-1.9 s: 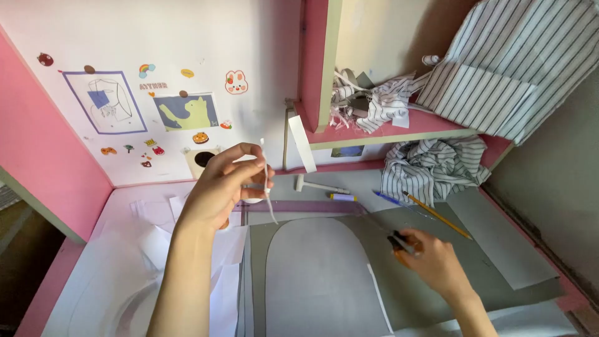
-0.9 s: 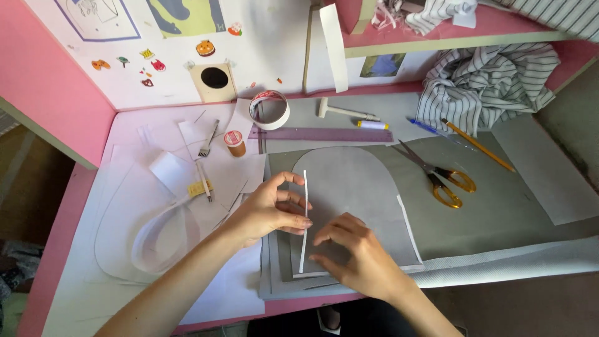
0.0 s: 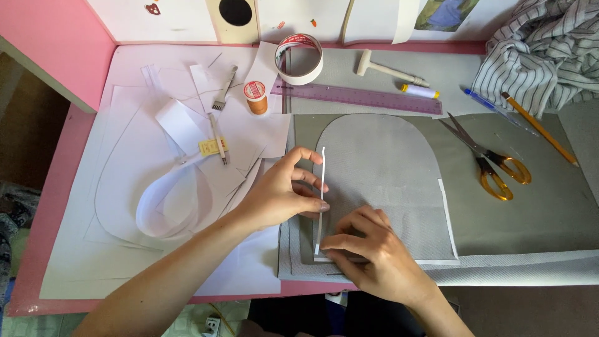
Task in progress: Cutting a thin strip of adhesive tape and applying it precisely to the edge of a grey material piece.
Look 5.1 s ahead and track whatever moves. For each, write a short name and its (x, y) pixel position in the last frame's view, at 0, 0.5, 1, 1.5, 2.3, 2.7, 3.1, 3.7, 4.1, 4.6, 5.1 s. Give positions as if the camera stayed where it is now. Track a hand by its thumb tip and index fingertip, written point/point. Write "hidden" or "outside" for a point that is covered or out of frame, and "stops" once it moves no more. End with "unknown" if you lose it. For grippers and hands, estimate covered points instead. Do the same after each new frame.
thin white tape strip: (322, 200) (321, 201) (325, 205) (322, 204) (322, 204) (320, 205) (321, 205) (318, 206) stops
left hand: (327, 208)/(322, 169) (325, 209)/(322, 169) (329, 212)/(326, 173) (325, 212)/(323, 172) (324, 212)/(322, 174) (324, 211)/(321, 173) (322, 211)/(321, 173) (317, 210)/(322, 172) (312, 207)/(322, 175) (313, 189)/(324, 169) (318, 189)/(333, 140)
right hand: (327, 252)/(322, 250) (318, 242)/(320, 241) (317, 251)/(321, 251) (317, 247)/(322, 252) (315, 250)/(321, 255) (318, 252)/(319, 254) (318, 255)/(323, 248) (321, 257)/(330, 234) (318, 258)/(315, 228) stops

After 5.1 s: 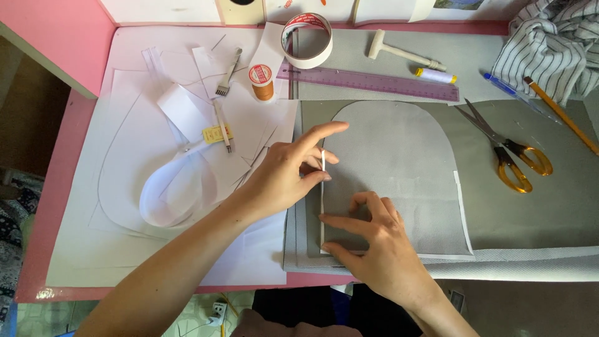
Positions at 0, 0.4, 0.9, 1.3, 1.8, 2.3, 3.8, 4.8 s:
left hand: (326, 177)/(343, 126) (330, 176)/(337, 114) (324, 175)/(334, 110) (324, 176)/(336, 110) (328, 170)/(332, 100) (330, 159)/(320, 84) (323, 150)/(325, 108) (320, 134)/(322, 118)
right hand: (325, 247)/(319, 220) (325, 247)/(323, 208) (325, 247)/(320, 209) (325, 248)/(321, 195) (321, 250)/(319, 196) (322, 251)/(320, 197) (324, 206)/(321, 177) (324, 207)/(321, 178)

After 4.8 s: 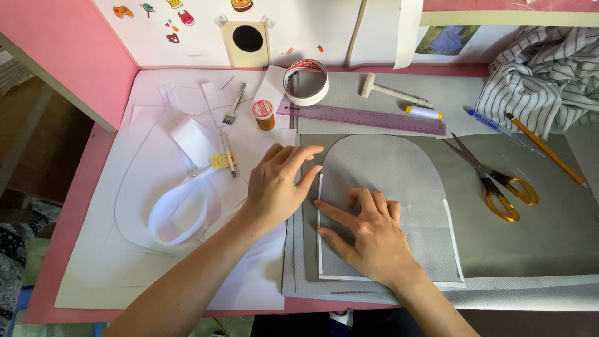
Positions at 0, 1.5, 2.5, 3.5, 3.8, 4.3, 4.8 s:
orange-handled scissors: (488, 175) (488, 175) (488, 175) (495, 176) (498, 162) (466, 128) (435, 139)
left hand: (317, 164)/(318, 150) (325, 175)/(301, 136) (312, 165)/(313, 141) (372, 76)/(369, 68) (395, 60)/(391, 47) (398, 76)/(394, 63) (413, 86)/(410, 79)
right hand: (321, 232)/(318, 205) (349, 255)/(317, 259) (337, 270)/(316, 254) (519, 201)/(520, 187) (516, 189)/(522, 172) (484, 143)/(456, 136) (447, 157)/(426, 153)

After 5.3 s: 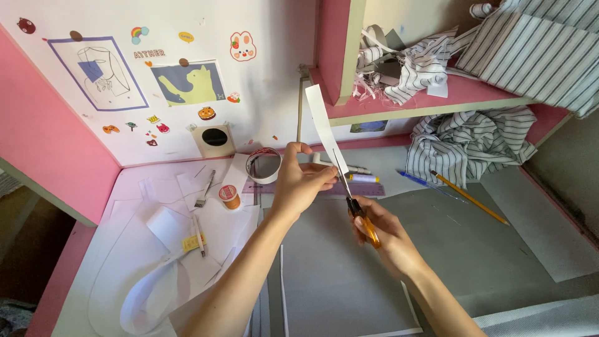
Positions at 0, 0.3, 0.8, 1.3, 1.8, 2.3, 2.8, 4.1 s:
orange-handled scissors: (353, 202) (351, 202) (348, 202) (349, 204) (348, 205) (350, 206) (348, 204) (393, 235)
left hand: (335, 168)/(312, 157) (332, 167)/(308, 159) (334, 169)/(313, 155) (333, 170)/(312, 156) (333, 170)/(310, 158) (334, 169)/(311, 157) (329, 157)/(324, 152) (333, 158)/(332, 162)
right hand: (356, 221)/(348, 205) (356, 221)/(348, 202) (352, 221)/(344, 201) (351, 223)/(346, 205) (350, 223)/(347, 205) (351, 223)/(349, 204) (349, 222)/(349, 201) (409, 250)/(380, 240)

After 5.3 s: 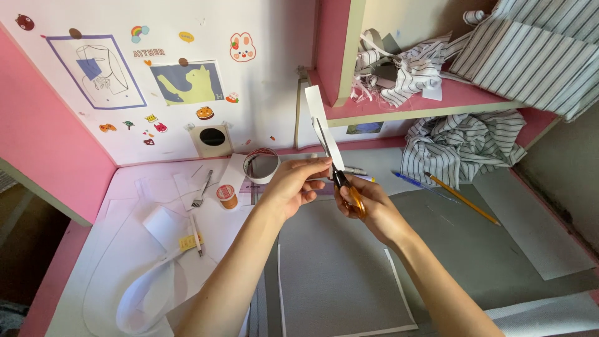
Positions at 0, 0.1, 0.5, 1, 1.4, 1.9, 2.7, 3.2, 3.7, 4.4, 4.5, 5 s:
orange-handled scissors: (337, 174) (337, 174) (337, 175) (337, 176) (339, 176) (342, 173) (345, 171) (346, 182) (357, 193) (346, 193) (350, 192) (354, 183)
thin white tape strip: hidden hidden hidden hidden hidden hidden (331, 160) (331, 163) (313, 156) (316, 135) (314, 133) (311, 141)
left hand: (332, 162)/(331, 160) (332, 162)/(331, 160) (332, 162)/(331, 162) (333, 163)/(332, 163) (335, 163)/(333, 164) (337, 163)/(333, 164) (338, 161)/(334, 163) (336, 165)/(332, 167) (292, 152)/(303, 183) (312, 106)/(311, 107) (311, 109)/(308, 111) (315, 126)/(306, 108)
right hand: (341, 188)/(332, 193) (340, 188)/(329, 192) (337, 192)/(326, 186) (337, 194)/(329, 179) (339, 193)/(331, 177) (346, 188)/(334, 177) (357, 182)/(345, 190) (359, 189)/(347, 194) (367, 203)/(356, 212) (347, 208)/(332, 197) (354, 205)/(333, 195) (357, 197)/(337, 186)

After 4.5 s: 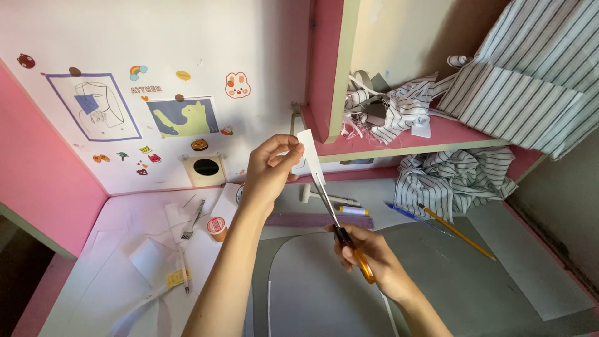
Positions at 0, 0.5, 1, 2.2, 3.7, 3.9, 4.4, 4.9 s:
orange-handled scissors: (340, 231) (344, 222) (325, 206) (311, 180) (309, 182) (311, 182) (312, 183) (303, 187)
thin white tape strip: (305, 169) (302, 178) (310, 182) (304, 182) (304, 181) (304, 181) (304, 177) (287, 186)
left hand: (301, 147)/(299, 148) (306, 164)/(297, 146) (308, 170)/(295, 150) (306, 166)/(291, 154) (305, 166)/(288, 155) (307, 166)/(288, 155) (306, 166)/(287, 155) (292, 176)/(284, 158)
right hand: (343, 246)/(324, 233) (347, 237)/(328, 224) (326, 217)/(316, 222) (312, 190)/(303, 200) (307, 195)/(297, 202) (307, 196)/(297, 197) (308, 198)/(301, 182) (298, 201)/(288, 193)

